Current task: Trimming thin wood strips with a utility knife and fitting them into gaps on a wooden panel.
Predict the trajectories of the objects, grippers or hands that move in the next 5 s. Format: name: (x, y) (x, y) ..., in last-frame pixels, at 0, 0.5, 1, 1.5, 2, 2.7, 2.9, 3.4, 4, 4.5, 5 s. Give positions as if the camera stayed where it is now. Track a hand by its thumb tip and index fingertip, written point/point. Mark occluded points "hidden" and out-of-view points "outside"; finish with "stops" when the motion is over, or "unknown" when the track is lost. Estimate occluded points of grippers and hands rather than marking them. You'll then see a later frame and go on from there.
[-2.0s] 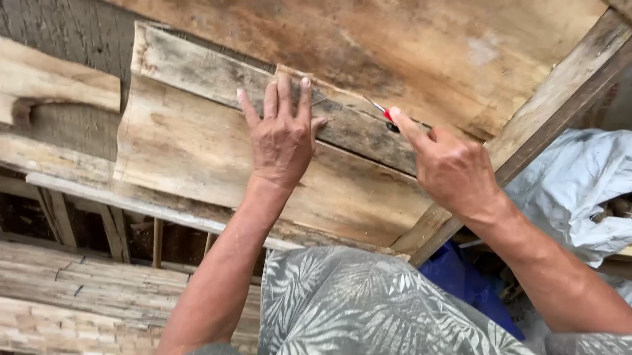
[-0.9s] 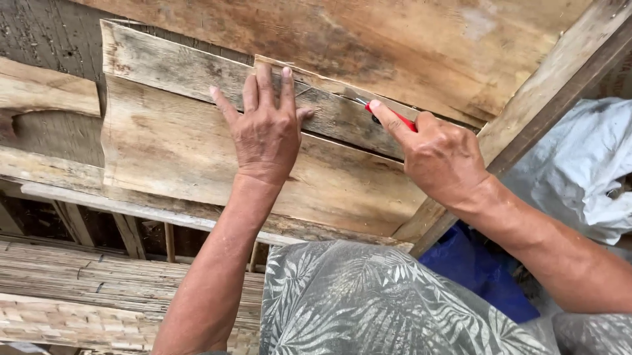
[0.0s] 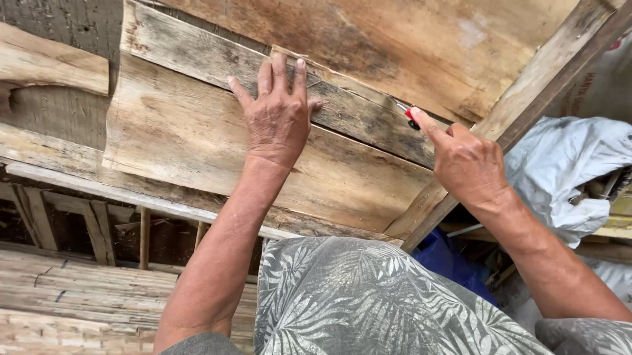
red utility knife: (413, 117) (395, 99) (402, 81) (470, 210) (495, 278) (530, 315) (538, 324) (525, 314) (535, 322) (555, 315) (573, 302)
thin narrow wood strip: (360, 90) (362, 86) (381, 76) (423, 224) (450, 301) (485, 340) (492, 349) (482, 339) outside (481, 349) (484, 349)
left hand: (320, 106)/(300, 62) (321, 99)/(296, 59) (335, 102)/(303, 65) (425, 230)/(421, 217) (455, 302)/(450, 299) (500, 334)/(489, 330) (507, 343)/(497, 336) (488, 339)/(478, 326) outside (496, 336)/(482, 323) (489, 334)/(481, 329)
right hand: (452, 138)/(416, 110) (393, 114)/(395, 97) (407, 102)/(410, 103) (429, 234)/(439, 226) (450, 301)/(459, 295) (486, 328)/(491, 331) (496, 338)/(499, 340) (482, 330)/(486, 326) (486, 342)/(488, 335) (510, 329)/(506, 321) (522, 312)/(519, 304)

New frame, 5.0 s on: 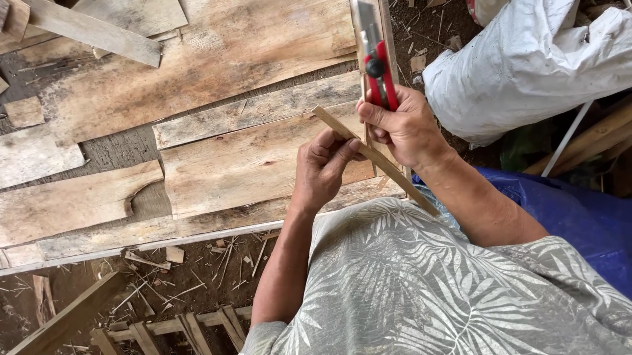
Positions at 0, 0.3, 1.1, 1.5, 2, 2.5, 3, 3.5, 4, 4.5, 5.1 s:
red utility knife: (377, 72) (380, 72) (423, 43) (391, 65) (447, 30) (459, 9) (470, 52) (490, 13) (413, 84) (414, 80) (426, 87)
thin narrow wood strip: (377, 158) (377, 153) (384, 125) (367, 88) (352, 96) (387, 93) (388, 84) (379, 95) (373, 100) (372, 108) (369, 100)
left hand: (359, 140)/(360, 144) (368, 142)/(370, 147) (380, 133)/(383, 128) (358, 78)/(365, 78) (341, 75)/(350, 72) (385, 81)/(391, 77) (394, 78)/(392, 76) (386, 75)/(389, 65) (379, 79)/(384, 58) (378, 88)/(384, 67) (374, 83)/(376, 53)
right hand: (355, 105)/(360, 105) (354, 101)/(363, 102) (391, 69)/(397, 67) (372, 91)/(375, 91) (416, 58)/(424, 52) (422, 27)/(425, 21) (425, 42)/(431, 45) (462, 20)/(457, 23) (412, 95)/(418, 66) (413, 90)/(421, 59) (424, 101)/(429, 74)

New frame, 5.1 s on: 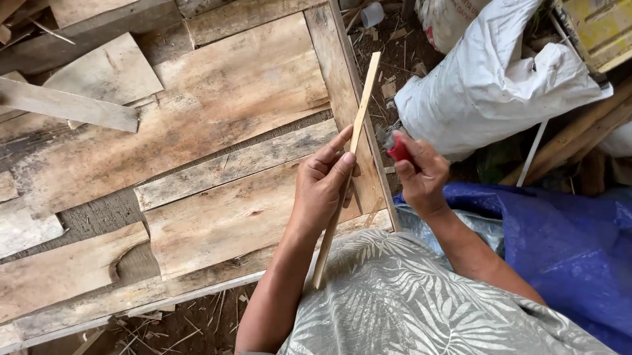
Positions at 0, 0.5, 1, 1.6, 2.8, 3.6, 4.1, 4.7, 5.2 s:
red utility knife: (398, 148) (389, 134) (378, 150) (411, 115) (393, 146) (421, 105) (382, 141) (341, 144) (330, 128)
thin narrow wood strip: (348, 170) (348, 176) (344, 174) (344, 170) (358, 164) (356, 179) (329, 135) (259, 147) (253, 147)
left hand: (350, 156)/(348, 127) (350, 164)/(355, 140) (347, 159)/(349, 135) (347, 157)/(343, 130) (355, 162)/(357, 150) (349, 186)/(350, 162) (328, 152)/(324, 136) (259, 148)/(256, 144) (247, 146)/(244, 147)
right hand: (398, 163)/(400, 135) (389, 150)/(391, 122) (378, 163)/(378, 136) (412, 126)/(399, 116) (395, 156)/(390, 131) (423, 114)/(415, 104) (358, 152)/(359, 147) (331, 162)/(333, 152) (323, 145)/(324, 139)

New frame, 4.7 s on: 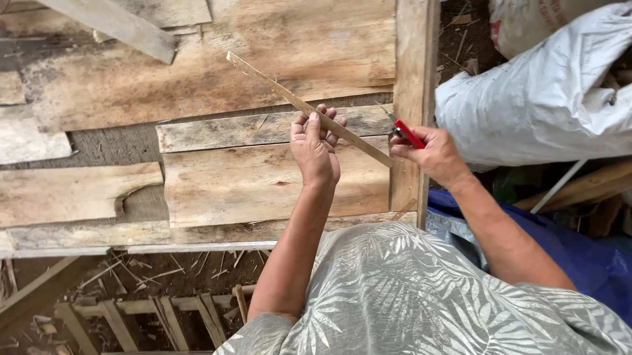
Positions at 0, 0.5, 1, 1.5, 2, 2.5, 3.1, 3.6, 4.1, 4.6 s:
red utility knife: (406, 134) (395, 113) (397, 97) (393, 90) (394, 91) (392, 94) (391, 96) (391, 96) (391, 95) (401, 112)
left hand: (314, 115)/(310, 110) (298, 109)/(292, 109) (278, 106)/(274, 100) (248, 105)/(239, 107) (250, 113)/(240, 115) (251, 112)/(240, 116) (252, 112)/(240, 114) (255, 115)/(241, 114) stops
right hand: (389, 151)/(393, 141) (381, 130)/(384, 123) (387, 106)/(389, 105) (388, 99)/(388, 93) (390, 99)/(392, 91) (392, 100)/(393, 92) (391, 101)/(393, 92) (389, 99)/(394, 93) (389, 98)/(394, 93) (396, 121)/(401, 120)

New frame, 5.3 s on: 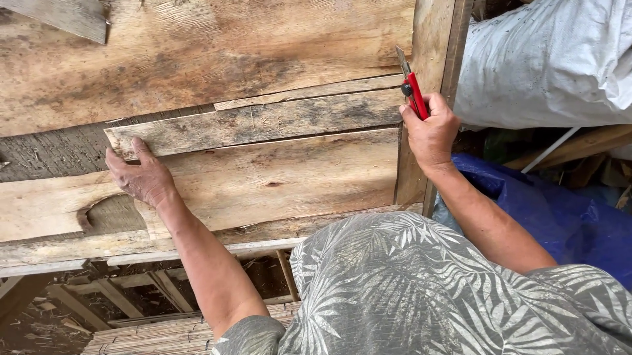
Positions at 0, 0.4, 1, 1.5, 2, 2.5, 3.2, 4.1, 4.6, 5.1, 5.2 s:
red utility knife: (414, 95) (416, 90) (424, 98) (411, 127) (416, 124) (417, 126) (425, 115) (427, 101) (425, 127) (411, 156) (416, 161)
left hand: (133, 138)/(106, 150) (133, 142)/(107, 153) (127, 154)/(94, 166) (127, 157)/(97, 166) (136, 154)/(96, 171) (151, 163)/(94, 171) (158, 152)/(100, 164) (176, 143)/(153, 194) (373, 133)/(361, 100) (370, 126)/(353, 96) (370, 126)/(352, 96)
right hand: (404, 105)/(412, 106) (405, 104)/(413, 104) (409, 109)/(420, 116) (399, 138)/(408, 137) (401, 136)/(411, 140) (402, 136)/(413, 138) (407, 123)/(420, 124) (407, 112)/(418, 113) (409, 138)/(418, 135) (400, 167)/(408, 169) (404, 170)/(412, 172)

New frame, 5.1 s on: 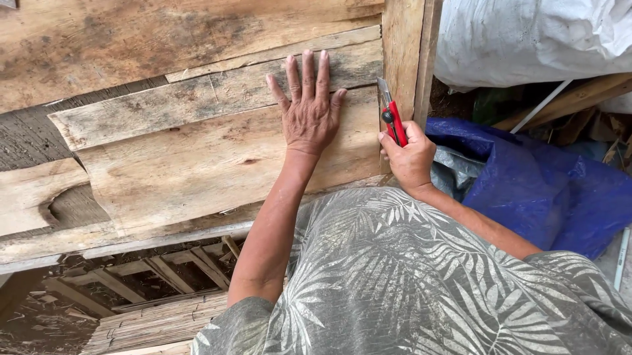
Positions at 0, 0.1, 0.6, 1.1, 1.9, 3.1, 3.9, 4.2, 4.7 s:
wide tan veneer sheet: (238, 161) (238, 161) (238, 161) (238, 161) (241, 145) (249, 168) stops
left hand: (345, 89)/(324, 55) (345, 89)/(323, 56) (344, 101)/(331, 93) (239, 140)/(205, 134) (153, 164)/(89, 182) (240, 124)/(188, 106) (245, 128)/(199, 116) (265, 129)/(223, 109) (369, 151)/(361, 105)

